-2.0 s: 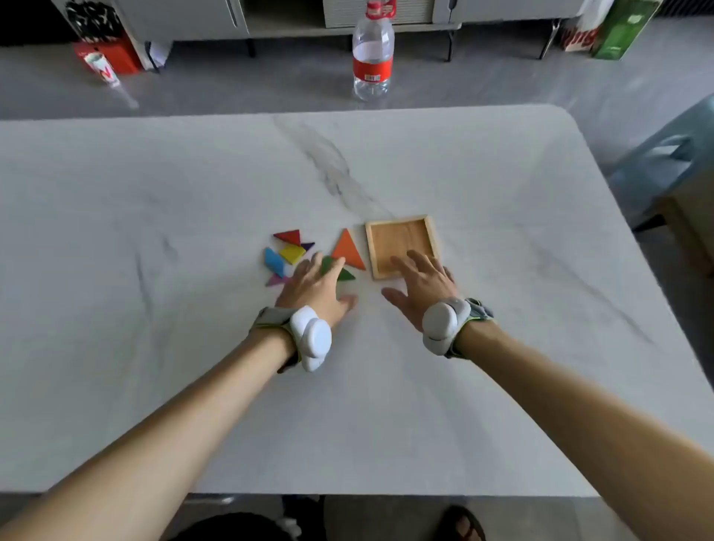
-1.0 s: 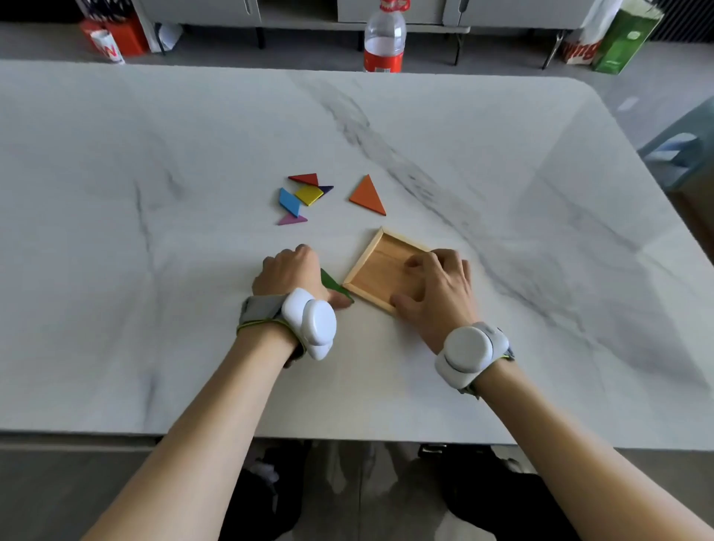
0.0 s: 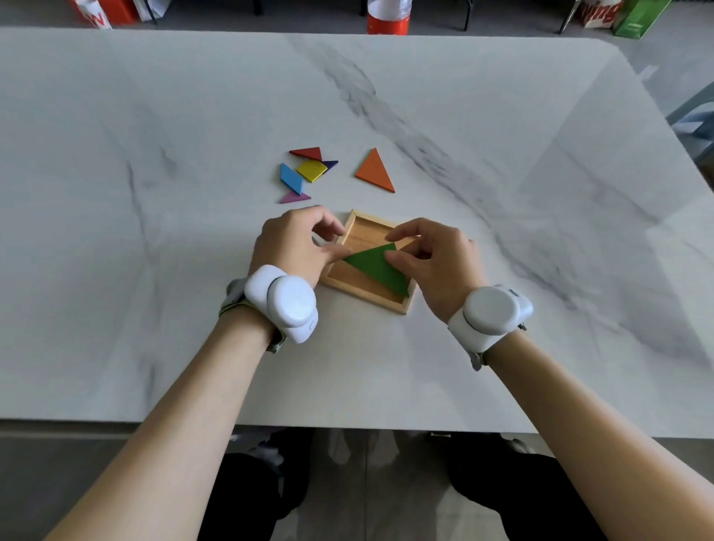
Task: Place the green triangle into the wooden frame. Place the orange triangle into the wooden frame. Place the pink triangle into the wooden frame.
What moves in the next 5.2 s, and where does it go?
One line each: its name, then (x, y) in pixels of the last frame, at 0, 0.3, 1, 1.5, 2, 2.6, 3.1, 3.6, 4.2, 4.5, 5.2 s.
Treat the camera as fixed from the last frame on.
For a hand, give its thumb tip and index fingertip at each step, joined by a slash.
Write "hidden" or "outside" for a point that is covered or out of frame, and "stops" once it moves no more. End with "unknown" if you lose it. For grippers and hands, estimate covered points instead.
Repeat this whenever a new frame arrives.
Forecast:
green triangle: (382, 267) (375, 277) (364, 282) stops
orange triangle: (375, 172) (375, 172) (375, 172) (362, 163) (397, 174) (391, 262) (391, 267) (386, 266) (318, 265) stops
pink triangle: (293, 197) (293, 197) (293, 197) (293, 197) (293, 197) (293, 197) (293, 197) (293, 197) (293, 197) (290, 196) (337, 245)
left hand: (349, 247)/(343, 236) (346, 260)/(348, 251) (335, 241)/(335, 237) (315, 217)/(315, 224) (352, 242)/(341, 230) (363, 282)/(361, 255) (364, 281)/(364, 256) (362, 280)/(365, 254) (255, 194)/(263, 196) (247, 199)/(252, 204) (300, 241)/(292, 234)
right hand: (389, 251)/(387, 245) (381, 265)/(378, 254) (398, 225)/(390, 220) (361, 153)/(382, 143) (404, 186)/(405, 130) (396, 249)/(399, 236) (393, 262)/(391, 250) (390, 262)/(389, 248) (291, 203)/(278, 184) (293, 212)/(293, 202) (324, 205)/(323, 201)

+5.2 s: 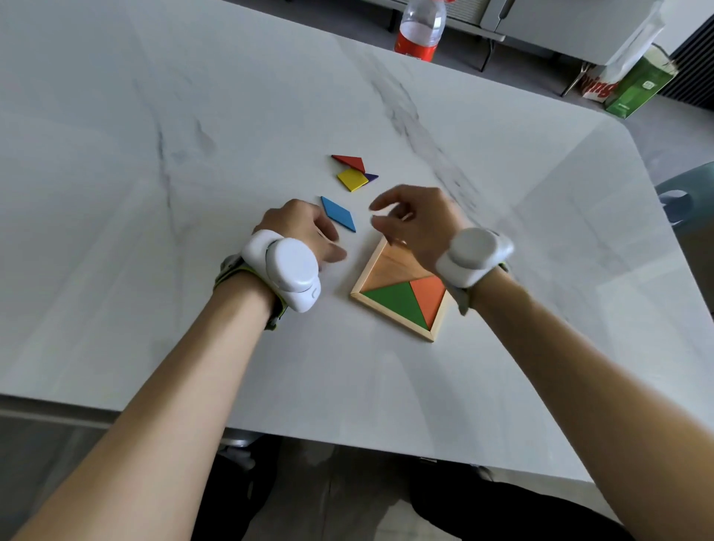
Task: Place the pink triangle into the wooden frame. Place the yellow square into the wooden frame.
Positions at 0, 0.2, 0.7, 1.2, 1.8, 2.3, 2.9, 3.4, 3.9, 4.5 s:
square wooden frame: (407, 286) (407, 286) (407, 286) (407, 286) (395, 285) (383, 287) stops
pink triangle: (374, 261) (386, 278) (373, 279) (367, 283) (357, 283) (346, 282) stops
yellow square: (353, 178) (353, 178) (353, 178) (353, 178) (353, 178) (348, 179) (374, 193) (364, 274) stops
left hand: (341, 251)/(336, 243) (362, 289)/(354, 273) (361, 298)/(357, 278) (353, 300)/(352, 277) (349, 291)/(342, 276) (333, 248)/(326, 244) (346, 259)/(331, 249) (342, 276)/(342, 261) (343, 277)/(343, 260) (336, 249)/(341, 245)
right hand: (372, 221)/(371, 216) (386, 262)/(383, 260) (383, 270)/(380, 255) (386, 270)/(372, 257) (400, 257)/(402, 239) (348, 175)/(378, 166) (370, 189)/(377, 185) (359, 270)/(361, 261) (358, 275)/(361, 263) (368, 188)/(378, 182)

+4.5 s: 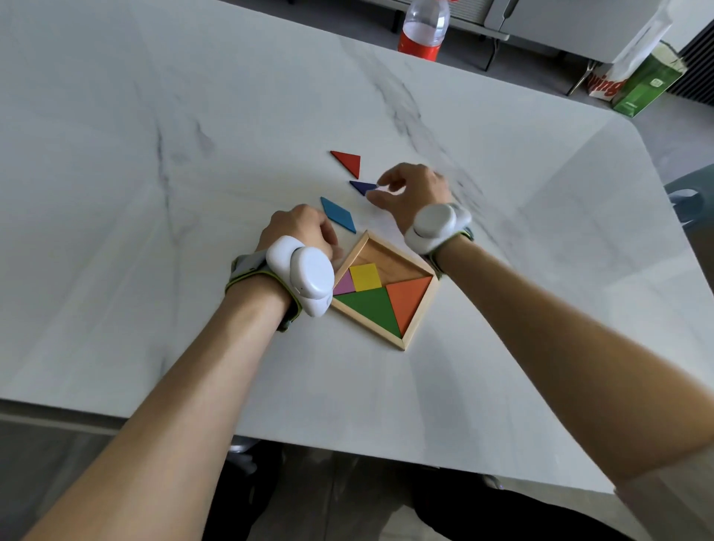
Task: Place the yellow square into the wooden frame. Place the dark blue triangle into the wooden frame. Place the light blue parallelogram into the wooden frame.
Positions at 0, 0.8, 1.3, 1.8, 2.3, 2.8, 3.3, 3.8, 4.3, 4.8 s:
dark blue triangle: (363, 187) (379, 224) (387, 274) stops
light blue parallelogram: (338, 214) (338, 214) (338, 214) (338, 214) (338, 214) (338, 197) (416, 247) (399, 253) (398, 266) (403, 268)
left hand: (336, 250)/(341, 247) (367, 279)/(348, 254) (361, 286)/(346, 256) (363, 286)/(345, 255) (331, 236)/(321, 235) (327, 217)/(309, 192) (394, 236)/(399, 225) (385, 244)/(371, 242) (375, 270)/(360, 256) (361, 236)/(350, 235)
right hand: (368, 189)/(379, 182) (379, 224)/(383, 228) (386, 269)/(389, 266) (385, 265)/(387, 265) (334, 215)/(340, 198) (342, 208)/(341, 199) (413, 231)/(409, 245) (404, 249)/(399, 248) (406, 259)/(390, 251) (411, 239)/(402, 236)

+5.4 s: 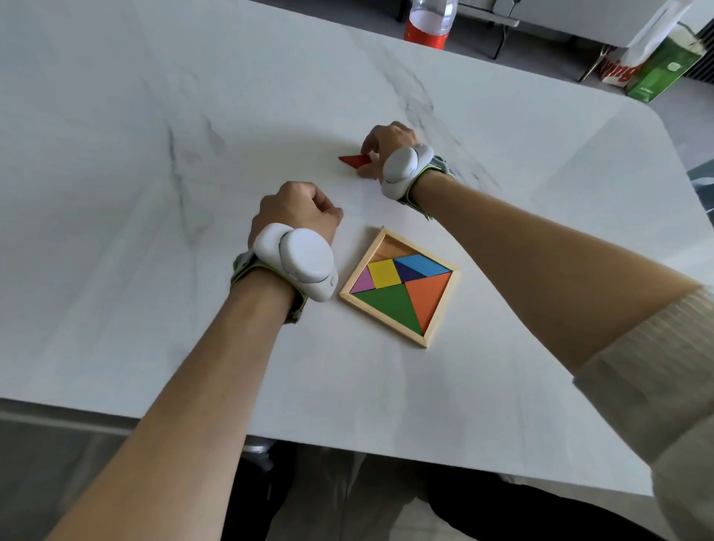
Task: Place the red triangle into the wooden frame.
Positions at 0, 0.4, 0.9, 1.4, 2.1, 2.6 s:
square wooden frame: (402, 286) (402, 286) (402, 286) (402, 286) (451, 235) (570, 186)
green triangle: (392, 302) (392, 302) (392, 302) (392, 302) (392, 302) (560, 196)
pink triangle: (364, 282) (364, 282) (364, 282) (364, 282) (364, 282) (547, 186)
yellow square: (384, 273) (384, 273) (384, 273) (384, 273) (384, 273) (561, 177)
dark blue triangle: (406, 273) (406, 273) (406, 273) (406, 273) (519, 210) (574, 179)
light blue parallelogram: (422, 265) (422, 265) (422, 265) (422, 265) (422, 265) (597, 154)
red triangle: (357, 161) (380, 178) (385, 248) (388, 250) (388, 250) (573, 151)
left hand: (339, 206)/(336, 215) (352, 233)/(343, 229) (371, 282)/(353, 258) (369, 277)/(352, 259) (424, 230)/(411, 227) (512, 186)/(508, 191)
right hand: (359, 166)/(366, 147) (387, 183)/(380, 176) (393, 243)/(393, 236) (400, 239)/(406, 231) (429, 264)/(447, 206) (554, 200)/(563, 156)

